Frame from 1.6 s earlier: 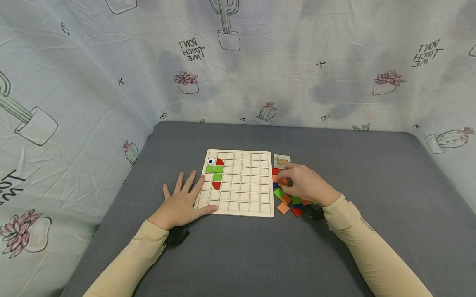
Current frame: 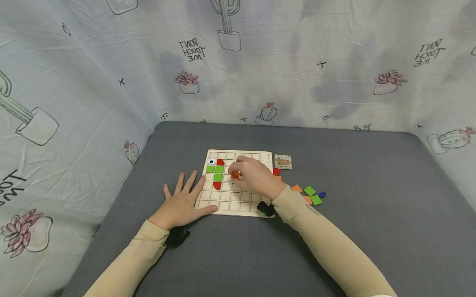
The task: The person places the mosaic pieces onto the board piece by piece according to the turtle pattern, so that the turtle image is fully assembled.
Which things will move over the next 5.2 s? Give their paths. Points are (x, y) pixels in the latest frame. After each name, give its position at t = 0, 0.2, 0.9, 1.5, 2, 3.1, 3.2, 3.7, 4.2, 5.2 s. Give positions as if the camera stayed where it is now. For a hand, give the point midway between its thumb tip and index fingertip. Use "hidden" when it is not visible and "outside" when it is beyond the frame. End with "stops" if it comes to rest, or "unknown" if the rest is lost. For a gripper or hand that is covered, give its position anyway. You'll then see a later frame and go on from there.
right hand: (229, 179) (226, 178) (222, 179) (224, 181) (226, 180) (257, 187) (261, 187) (275, 185) (286, 184) (292, 192)

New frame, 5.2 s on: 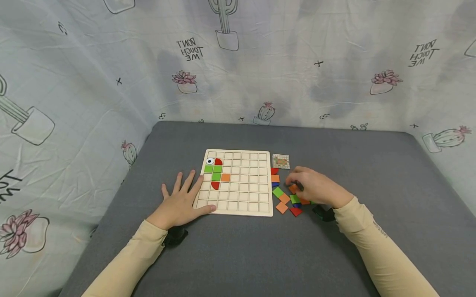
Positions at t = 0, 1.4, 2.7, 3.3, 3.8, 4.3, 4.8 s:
orange square tile: (294, 188) (293, 186) (246, 180) (228, 180) (226, 183) stops
right hand: (290, 191) (289, 191) (240, 186) (222, 186) stops

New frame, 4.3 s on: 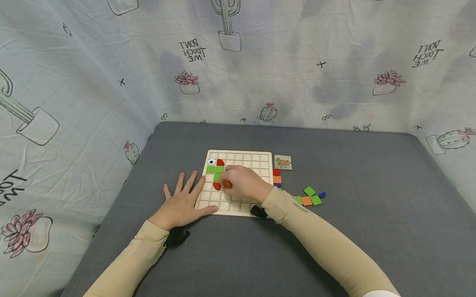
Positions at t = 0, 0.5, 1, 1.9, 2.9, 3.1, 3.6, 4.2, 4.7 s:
right hand: (222, 189) (223, 189) (223, 190) (243, 182) (274, 181) (275, 182) (277, 184) (282, 185) (280, 183)

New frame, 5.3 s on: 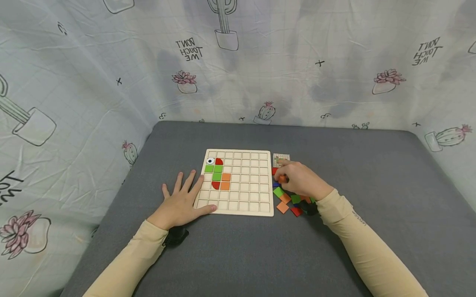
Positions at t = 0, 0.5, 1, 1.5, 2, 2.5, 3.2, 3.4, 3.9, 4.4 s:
orange square tile: (282, 179) (279, 174) (261, 172) (241, 174) (236, 176) stops
right hand: (279, 184) (275, 181) (254, 178) (236, 180) (230, 180) (231, 180) (231, 181) (232, 181) (251, 174) (269, 179)

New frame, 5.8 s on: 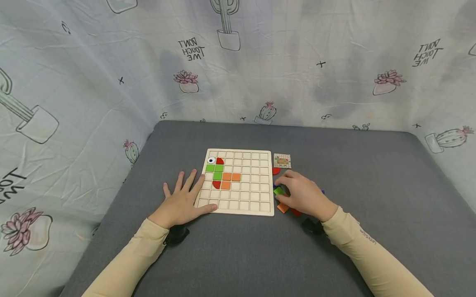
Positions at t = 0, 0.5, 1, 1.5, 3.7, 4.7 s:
green square tile: (279, 191) (280, 191) (280, 191) (281, 190) (235, 184) (235, 185)
right hand: (274, 194) (275, 194) (275, 194) (275, 194) (230, 188) (232, 189)

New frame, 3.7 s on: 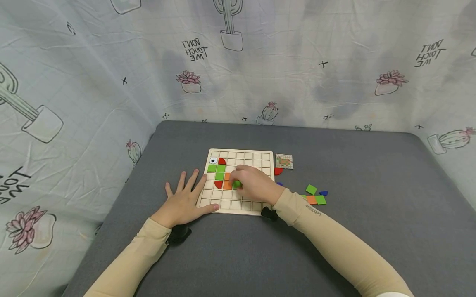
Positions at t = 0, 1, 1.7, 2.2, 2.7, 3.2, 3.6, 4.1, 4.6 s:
right hand: (233, 188) (234, 189) (248, 188) (264, 191) (283, 190) (305, 189) stops

